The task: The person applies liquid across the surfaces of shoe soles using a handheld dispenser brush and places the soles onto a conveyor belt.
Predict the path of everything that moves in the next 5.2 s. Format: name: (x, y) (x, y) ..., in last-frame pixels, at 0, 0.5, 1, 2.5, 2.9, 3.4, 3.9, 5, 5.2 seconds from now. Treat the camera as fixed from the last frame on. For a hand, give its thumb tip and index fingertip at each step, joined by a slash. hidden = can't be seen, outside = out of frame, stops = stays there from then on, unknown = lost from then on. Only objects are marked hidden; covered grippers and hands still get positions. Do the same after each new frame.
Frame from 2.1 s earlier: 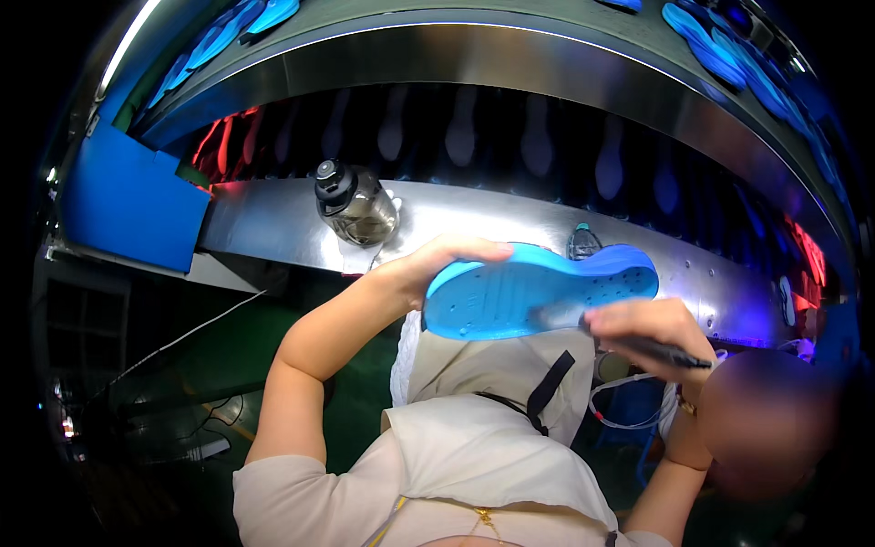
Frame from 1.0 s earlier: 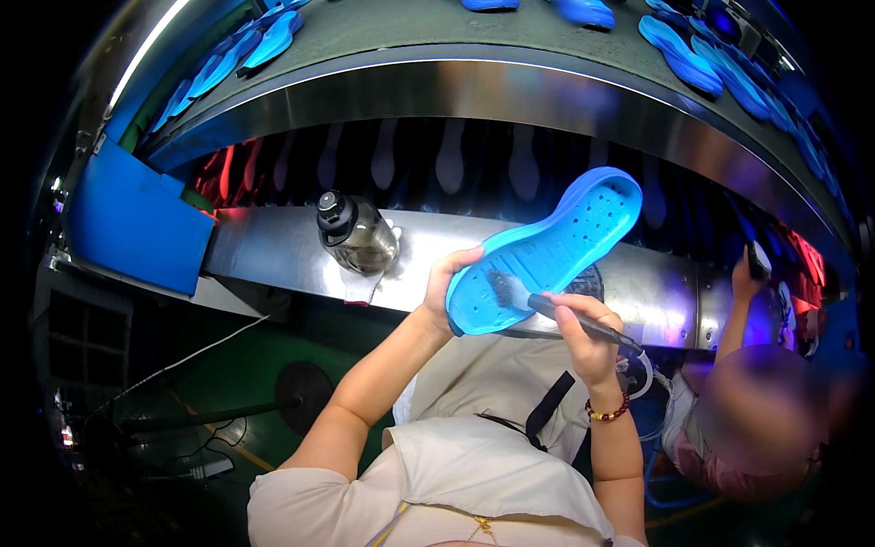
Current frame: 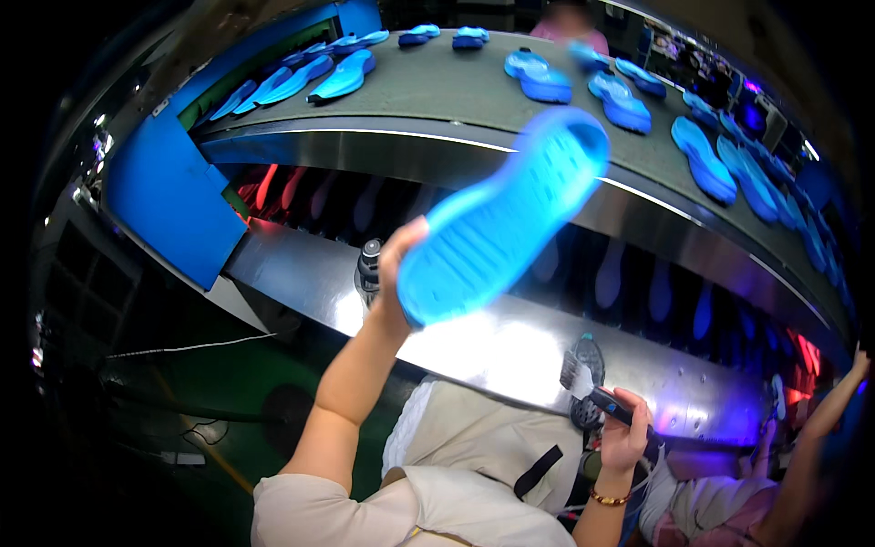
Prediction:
black dispenser brush: (606, 401) (618, 410) (620, 431) (558, 428) (581, 413) (605, 405) (607, 444) (591, 458) (592, 454)
blue shoe sole: (503, 222) (400, 75) stops
blue shoe sole: (539, 78) (534, 71) (554, 103) (529, 346) (553, 373) (549, 331) (531, 306) (588, 371) (569, 402)
left hand: (421, 223)/(470, 215) (529, 79)/(509, 61) (579, 132)/(566, 114) (489, 308)/(546, 330) (512, 323)/(570, 344) (478, 301)/(567, 314) (447, 277)/(549, 276) (543, 351)/(573, 359) (545, 391)/(562, 388)
right hand: (646, 404)/(618, 390) (625, 413)/(626, 394) (620, 433)/(627, 419) (544, 432)/(548, 419) (573, 411)/(574, 393) (582, 419)/(585, 403) (587, 437)/(593, 423) (573, 466)/(568, 451) (576, 465)/(568, 451)

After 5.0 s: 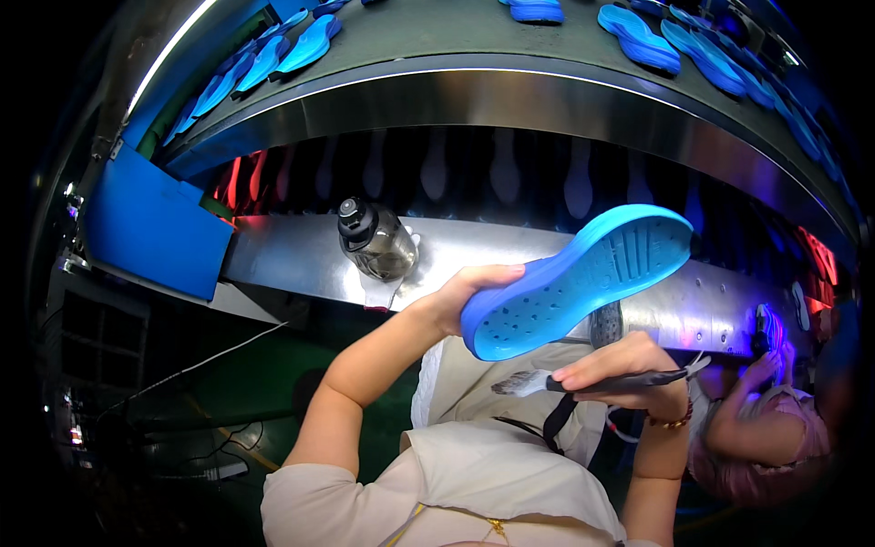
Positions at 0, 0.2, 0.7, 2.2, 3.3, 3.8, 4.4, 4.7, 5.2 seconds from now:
black dispenser brush: (595, 382) (597, 377) (634, 348) (577, 381) (584, 374) (604, 358) (606, 385) (622, 392) (643, 334)
blue shoe sole: (574, 283) (564, 322) (546, 328) (516, 272) (565, 196) (591, 202) (601, 303) (586, 321) (577, 295)
left hand: (518, 269)/(560, 275) (530, 312)/(557, 309) (505, 302)/(531, 313) (446, 225)/(543, 226) (485, 236)/(545, 222) (498, 224)/(558, 222) (567, 266)/(581, 283) (569, 286)/(574, 306) (544, 270)/(551, 285)
right hand: (577, 393)/(566, 376) (581, 392)/(568, 376) (614, 360)/(610, 341) (556, 380)/(554, 364) (569, 378)/(569, 358) (586, 366)/(582, 349) (593, 382)/(580, 374) (611, 393)/(598, 385) (629, 344)/(623, 326)

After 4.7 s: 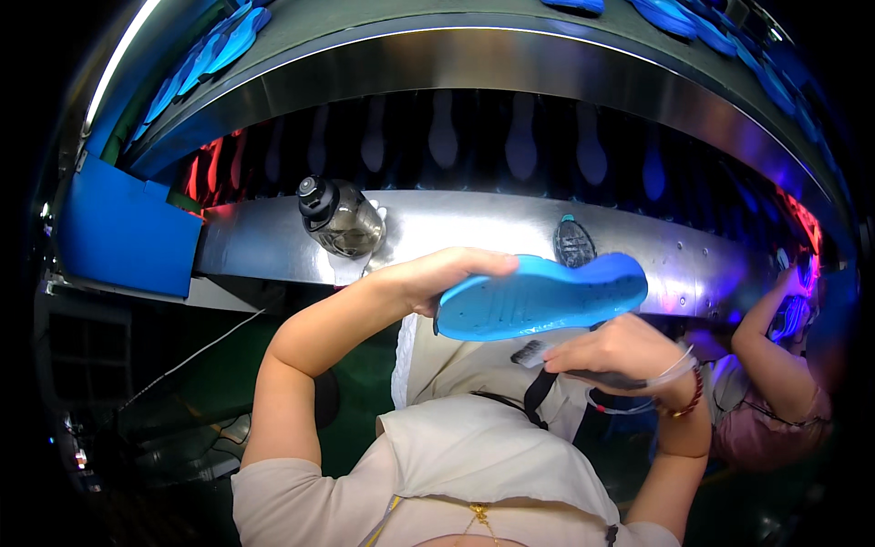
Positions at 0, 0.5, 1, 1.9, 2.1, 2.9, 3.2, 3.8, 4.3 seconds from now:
black dispenser brush: (588, 372) (612, 307) (617, 243) (618, 263) (615, 260) (634, 276) (629, 276) (575, 232) (594, 255)
blue shoe sole: (541, 297) (533, 267) (537, 242) outside outside stops
blue shoe sole: outside outside outside outside outside (395, 19) (404, 176) (526, 271) (517, 267)
left hand: (521, 258)/(533, 277) (495, 241)/(508, 255) (485, 222)/(517, 233) (320, 25)/outside (298, 14)/(321, 9) (359, 40)/(335, 35) (365, 218)/(440, 193) (478, 237)/(549, 248) (457, 227)/(538, 242)
right hand: (576, 373)/(560, 365) (596, 318)/(589, 299) (606, 240)/(598, 231) (630, 266)/(620, 250) (619, 275)/(622, 253) (630, 271)/(629, 253) (626, 274)/(622, 256) (558, 227)/(559, 211) (574, 263)/(575, 243)

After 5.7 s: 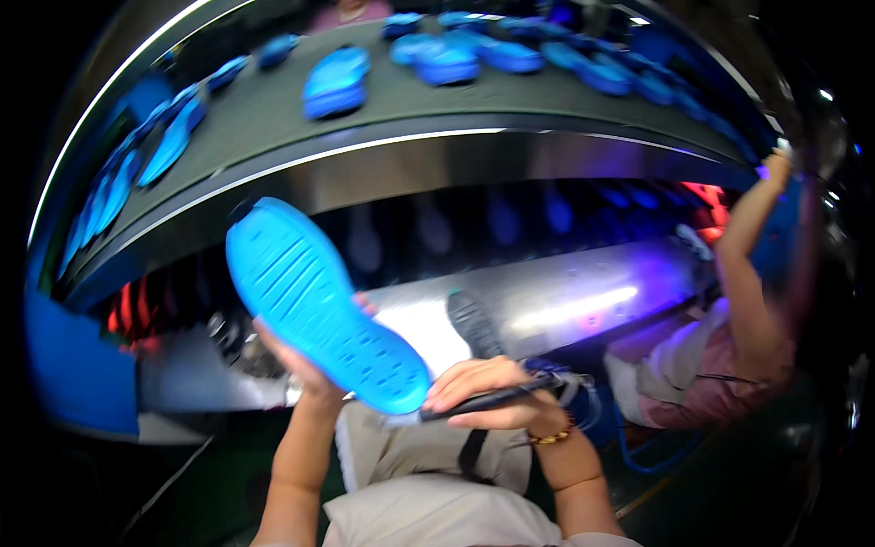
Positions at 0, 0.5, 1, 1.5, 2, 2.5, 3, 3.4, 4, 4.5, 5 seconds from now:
black dispenser brush: (472, 403) (456, 388) (452, 387) (486, 379) (506, 416) (501, 392) (518, 396) (452, 362) (477, 417) (483, 378) (466, 419)
blue shoe sole: (321, 309) (321, 300) (387, 260) (443, 310) (433, 372) (412, 361) (373, 329) (406, 340) (366, 333) (378, 279) (386, 258)
left hand: (252, 319)/(332, 278) (250, 311)/(325, 266) (330, 328)/(384, 302) (381, 329)/(428, 315) (400, 366)/(431, 362) (355, 356)/(397, 351) (283, 307)/(347, 301) (356, 308)/(426, 303) (298, 308)/(376, 283) (315, 307)/(382, 277) (333, 303)/(388, 280)
right hand: (454, 422)/(441, 409) (439, 406)/(426, 386) (434, 397)/(423, 377) (469, 394)/(458, 376) (492, 425)/(475, 421) (493, 401)/(481, 390) (499, 414)/(488, 398) (444, 367)/(442, 354) (459, 430)/(449, 416) (474, 388)/(470, 365) (450, 432)/(440, 416)

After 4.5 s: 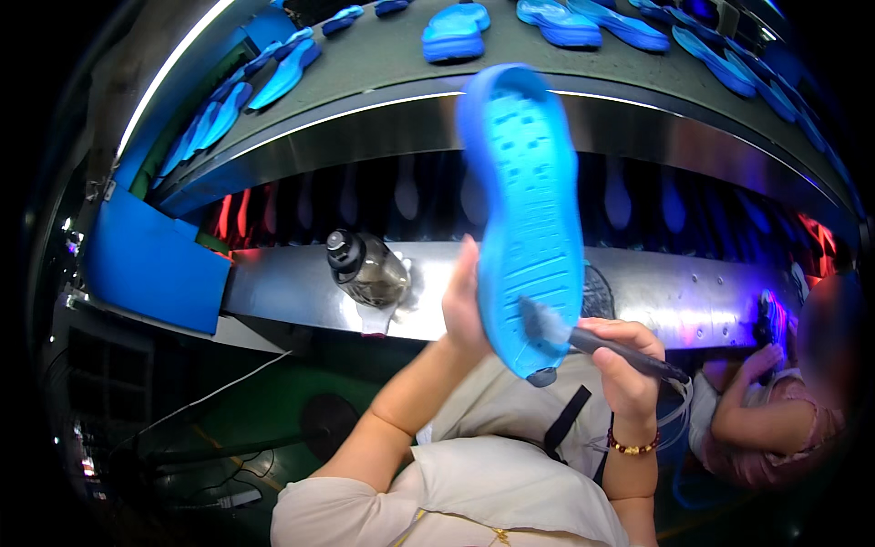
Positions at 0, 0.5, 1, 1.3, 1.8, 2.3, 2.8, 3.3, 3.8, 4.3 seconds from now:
black dispenser brush: (606, 347) (582, 383) (576, 414) (600, 401) (630, 383) (602, 356) (619, 292) (633, 341) (659, 336) (629, 322)
blue shoe sole: (528, 223) (539, 205) (569, 243) (574, 333) (552, 344) (555, 306) (548, 286) (336, 41) (341, 49) (347, 58)
blue shoe sole: (455, 33) (455, 33) (455, 33) (455, 33) (455, 33) (455, 33) (455, 33) (455, 33) (430, 75) (510, 309)
left hand: (461, 235)/(528, 225) (477, 237)/(535, 228) (500, 234)/(554, 243) (552, 303)/(566, 316) (540, 315)/(543, 330) (512, 277)/(540, 290) (508, 274)/(536, 280) (307, 106)/(347, 74) (390, 93)/(392, 100) (472, 294)/(538, 301)
right hand: (594, 355)/(597, 330) (562, 393)/(561, 373) (558, 420)/(552, 405) (584, 411)/(571, 403) (612, 389)/(604, 380) (588, 369)/(581, 346) (608, 280)/(615, 265) (638, 343)/(630, 332) (648, 336)/(651, 316) (623, 321)/(618, 307)

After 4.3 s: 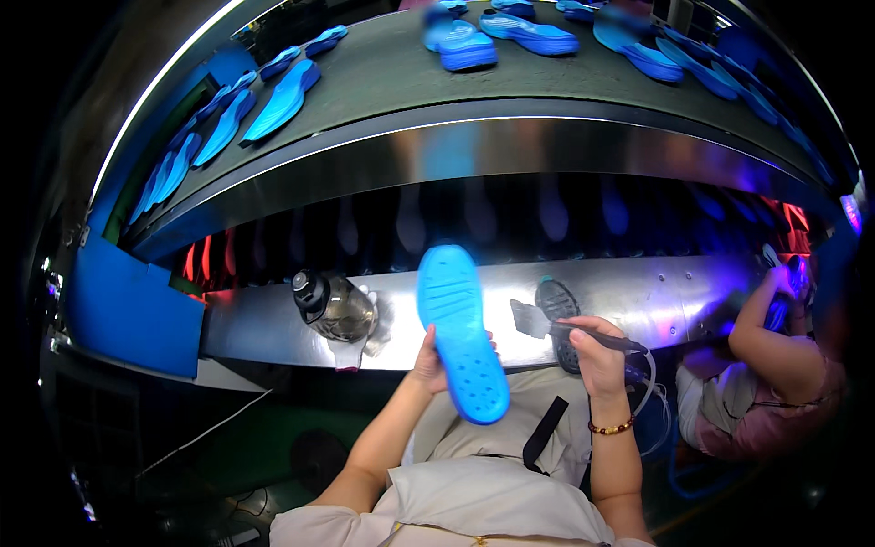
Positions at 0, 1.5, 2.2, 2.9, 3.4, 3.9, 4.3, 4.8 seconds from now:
black dispenser brush: (581, 332) (556, 368) (572, 389) (569, 370) (590, 406) (602, 376) (595, 382) (543, 367)
blue shoe sole: (461, 332) (465, 301) (432, 273) (547, 268) (543, 344) (524, 331) (491, 316) (484, 306)
left hand: (423, 321)/(491, 321) (397, 301)/(492, 278) (352, 279)/(450, 235) (467, 303)/(515, 285) (506, 338)/(533, 339) (471, 311)/(506, 323) (401, 281)/(445, 294) (429, 271)/(497, 262)
right hand: (574, 333)/(569, 319) (538, 372)/(534, 357) (552, 394)/(548, 381) (555, 392)/(547, 371) (578, 416)/(566, 405) (589, 386)/(578, 375) (584, 401)/(578, 375) (527, 363)/(528, 352)

